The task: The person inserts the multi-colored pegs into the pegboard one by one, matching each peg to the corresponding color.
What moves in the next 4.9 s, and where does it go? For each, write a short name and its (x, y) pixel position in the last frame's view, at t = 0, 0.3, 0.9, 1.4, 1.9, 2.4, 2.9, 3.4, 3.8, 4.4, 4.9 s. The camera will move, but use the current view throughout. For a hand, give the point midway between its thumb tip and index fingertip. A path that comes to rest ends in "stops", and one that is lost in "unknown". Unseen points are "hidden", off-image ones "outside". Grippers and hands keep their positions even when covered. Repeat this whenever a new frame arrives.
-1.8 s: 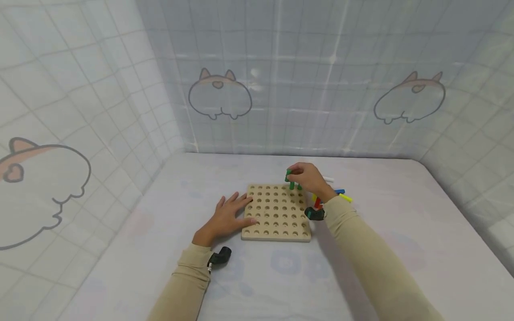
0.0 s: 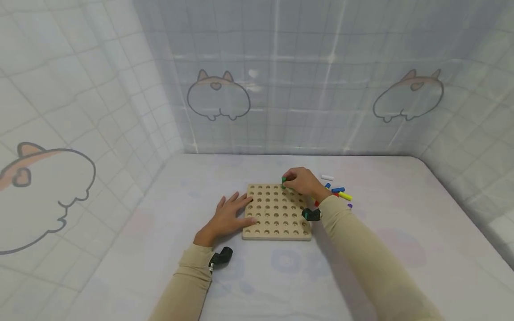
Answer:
right hand: (276, 182) (275, 183) (279, 181) (294, 174) (310, 181) (326, 189) (340, 196) (347, 203) (355, 208) (351, 216) (350, 218)

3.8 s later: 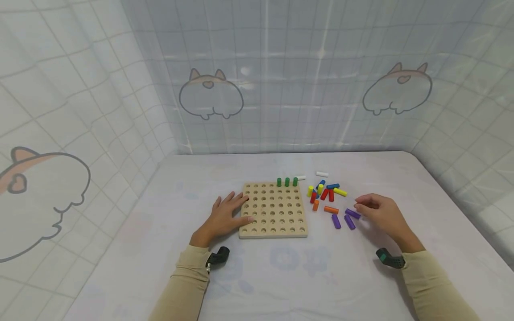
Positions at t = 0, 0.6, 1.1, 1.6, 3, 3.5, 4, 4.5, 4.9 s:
purple peg: (353, 214) (350, 214) (350, 213) (350, 210) (347, 206) (348, 201) (340, 191) (337, 182) (328, 179)
right hand: (350, 205) (347, 212) (345, 214) (346, 210) (343, 200) (342, 195) (332, 188) (329, 179) (320, 177)

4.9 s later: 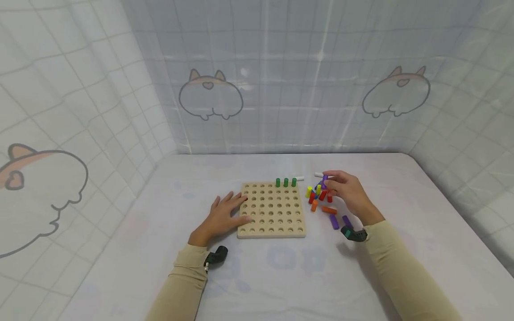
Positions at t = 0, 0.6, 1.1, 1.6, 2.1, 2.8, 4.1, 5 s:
purple peg: (324, 181) (314, 178) (309, 174) (303, 177) (299, 182) (296, 187) stops
right hand: (318, 178) (307, 175) (302, 172) (296, 175) (292, 182) (289, 186) (304, 180) (335, 198)

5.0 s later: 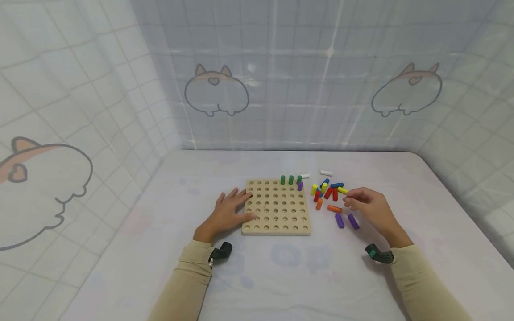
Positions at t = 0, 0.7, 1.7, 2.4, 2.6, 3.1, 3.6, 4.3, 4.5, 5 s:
purple peg: (353, 221) (353, 221) (351, 218) (350, 217) (350, 215) (352, 210) (352, 208) (346, 200) (344, 197) (340, 187)
right hand: (340, 198) (348, 210) (343, 221) (342, 220) (343, 219) (345, 211) (345, 205) (340, 195) (337, 191) (335, 181)

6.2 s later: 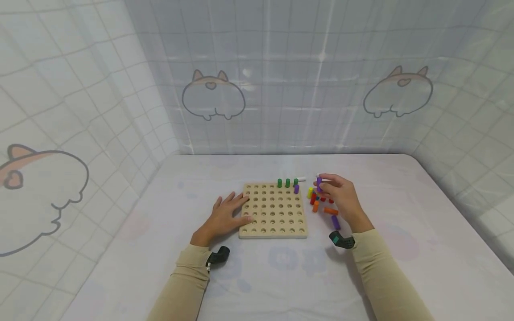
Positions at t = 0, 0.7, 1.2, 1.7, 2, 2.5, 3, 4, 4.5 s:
purple peg: (319, 185) (308, 178) (304, 175) (298, 175) (296, 177) (292, 180) (289, 184) (289, 188) (289, 188)
right hand: (314, 181) (302, 175) (297, 171) (291, 173) (289, 175) (284, 180) (282, 184) (286, 181) (308, 179)

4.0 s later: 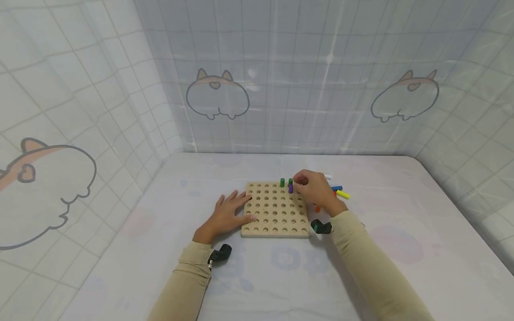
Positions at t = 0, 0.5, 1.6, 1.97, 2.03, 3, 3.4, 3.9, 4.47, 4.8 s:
purple peg: (337, 226) (337, 226) (337, 226) (337, 226) (337, 226) (335, 223) (335, 222) (335, 220) (340, 219) (338, 213)
right hand: (288, 184) (310, 183) (336, 216) (332, 222) (332, 223) (326, 228) (326, 228) (327, 222) (332, 215) (331, 209)

